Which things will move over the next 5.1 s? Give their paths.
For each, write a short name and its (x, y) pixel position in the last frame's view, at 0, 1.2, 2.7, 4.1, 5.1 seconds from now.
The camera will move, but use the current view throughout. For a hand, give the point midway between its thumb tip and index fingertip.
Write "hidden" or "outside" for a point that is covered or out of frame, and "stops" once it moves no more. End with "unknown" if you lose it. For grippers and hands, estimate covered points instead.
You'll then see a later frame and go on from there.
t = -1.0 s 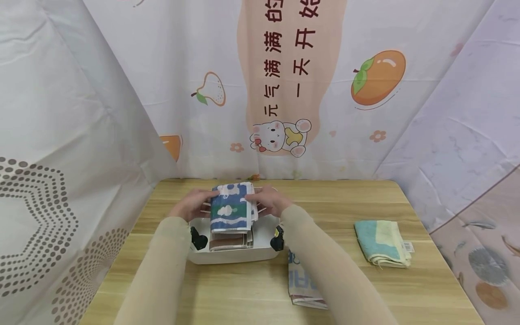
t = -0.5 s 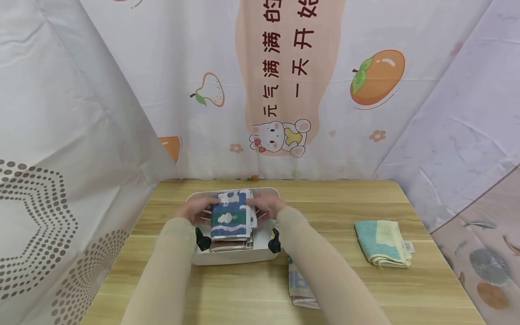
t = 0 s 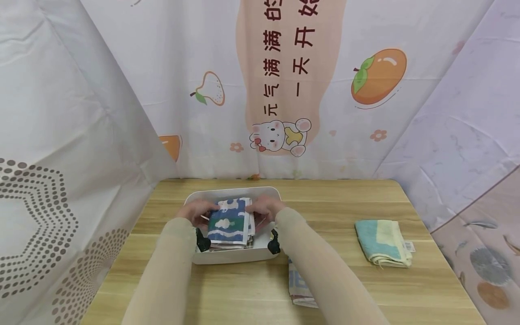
blue and green patterned folded towel: (230, 222) (227, 228) (227, 233) stops
left hand: (216, 211) (212, 221) (204, 204) (180, 211) (180, 215)
right hand: (243, 213) (246, 227) (251, 216) (285, 200) (303, 206)

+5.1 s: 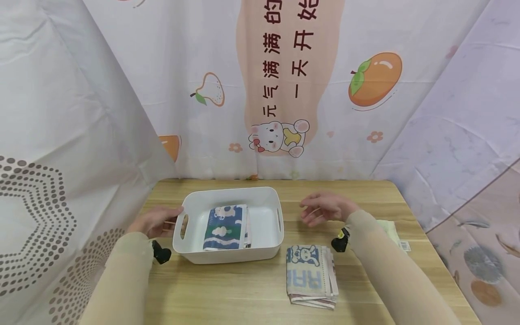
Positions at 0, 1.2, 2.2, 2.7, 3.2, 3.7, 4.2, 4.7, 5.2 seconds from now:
right hand: (301, 206) (318, 225) (317, 242) (317, 248) (319, 255) (319, 258) (319, 256) (319, 256) (318, 251)

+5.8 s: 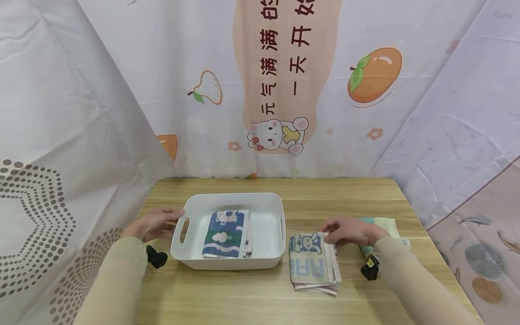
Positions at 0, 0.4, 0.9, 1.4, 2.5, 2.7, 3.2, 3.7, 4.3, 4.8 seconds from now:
cream folded towel with blue rabbit and letters: (314, 260) (318, 248) (323, 234) (321, 224) (312, 214) (310, 213) (303, 214) (297, 216) (295, 217) (292, 217)
left hand: (181, 217) (176, 207) (178, 183) (210, 178) (260, 194) (268, 196) (280, 199) (286, 202) (284, 204) (280, 202)
right hand: (322, 240) (327, 231) (332, 217) (333, 207) (325, 196) (323, 195) (315, 195) (309, 197) stops

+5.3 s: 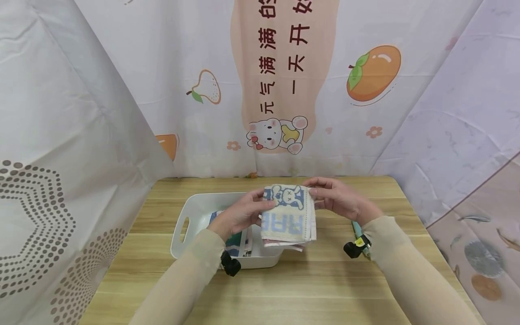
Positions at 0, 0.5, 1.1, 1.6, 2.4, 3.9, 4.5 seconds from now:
cream folded towel with blue rabbit and letters: (288, 215) (283, 209) (279, 206) (276, 209) (274, 212) (232, 215) (227, 220)
left hand: (276, 198) (272, 193) (266, 189) (262, 193) (258, 196) (218, 203) (216, 209)
right hand: (305, 191) (305, 185) (299, 192) (295, 195) (289, 200) (247, 204) (242, 207)

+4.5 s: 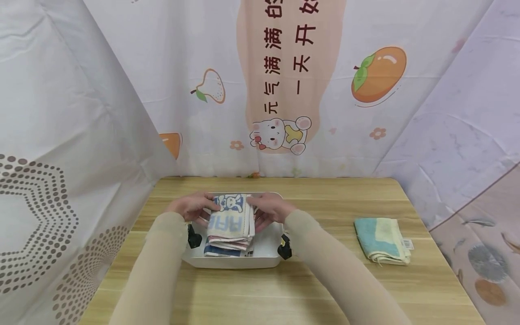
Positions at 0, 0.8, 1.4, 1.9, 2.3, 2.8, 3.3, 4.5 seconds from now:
left hand: (218, 209) (219, 213) (220, 217) (220, 217) (219, 217) (218, 217) (215, 215) (191, 197)
right hand: (244, 207) (246, 219) (248, 224) (248, 226) (248, 225) (248, 223) (249, 220) (265, 206)

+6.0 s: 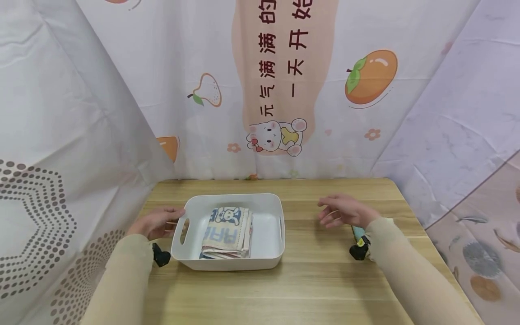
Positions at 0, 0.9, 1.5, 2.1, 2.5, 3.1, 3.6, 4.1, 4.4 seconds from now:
right hand: (320, 204) (357, 208) (371, 211) (382, 215) (387, 218) (394, 222) (399, 222) (392, 228) (395, 235)

